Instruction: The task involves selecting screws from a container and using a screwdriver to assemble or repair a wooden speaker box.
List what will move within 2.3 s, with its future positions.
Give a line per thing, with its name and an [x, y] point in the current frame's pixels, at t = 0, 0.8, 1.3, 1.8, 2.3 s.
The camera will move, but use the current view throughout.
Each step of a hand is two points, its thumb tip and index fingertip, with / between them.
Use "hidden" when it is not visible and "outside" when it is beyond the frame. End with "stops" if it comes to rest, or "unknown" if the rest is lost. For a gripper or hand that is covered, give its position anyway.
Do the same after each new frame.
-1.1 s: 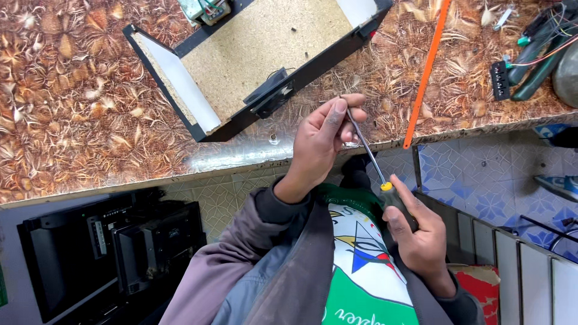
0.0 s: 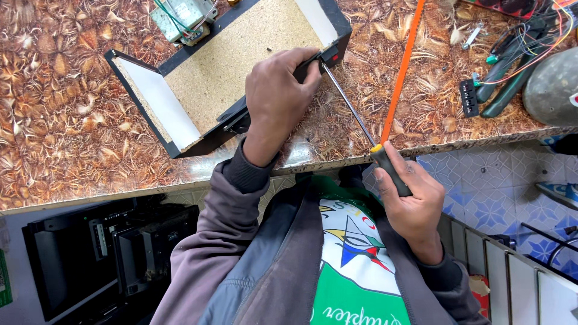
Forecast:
screwdriver with black and yellow handle: [373, 144] [373, 146] [379, 156] [382, 159] [376, 147]
left hand: [316, 63]/[317, 53] [313, 65]/[315, 55] [318, 76]/[327, 71] [323, 82]/[327, 82] [314, 69]/[314, 54]
right hand: [380, 172]/[389, 145] [380, 174]/[388, 147] [388, 184]/[397, 158] [392, 187]/[399, 160] [384, 175]/[391, 148]

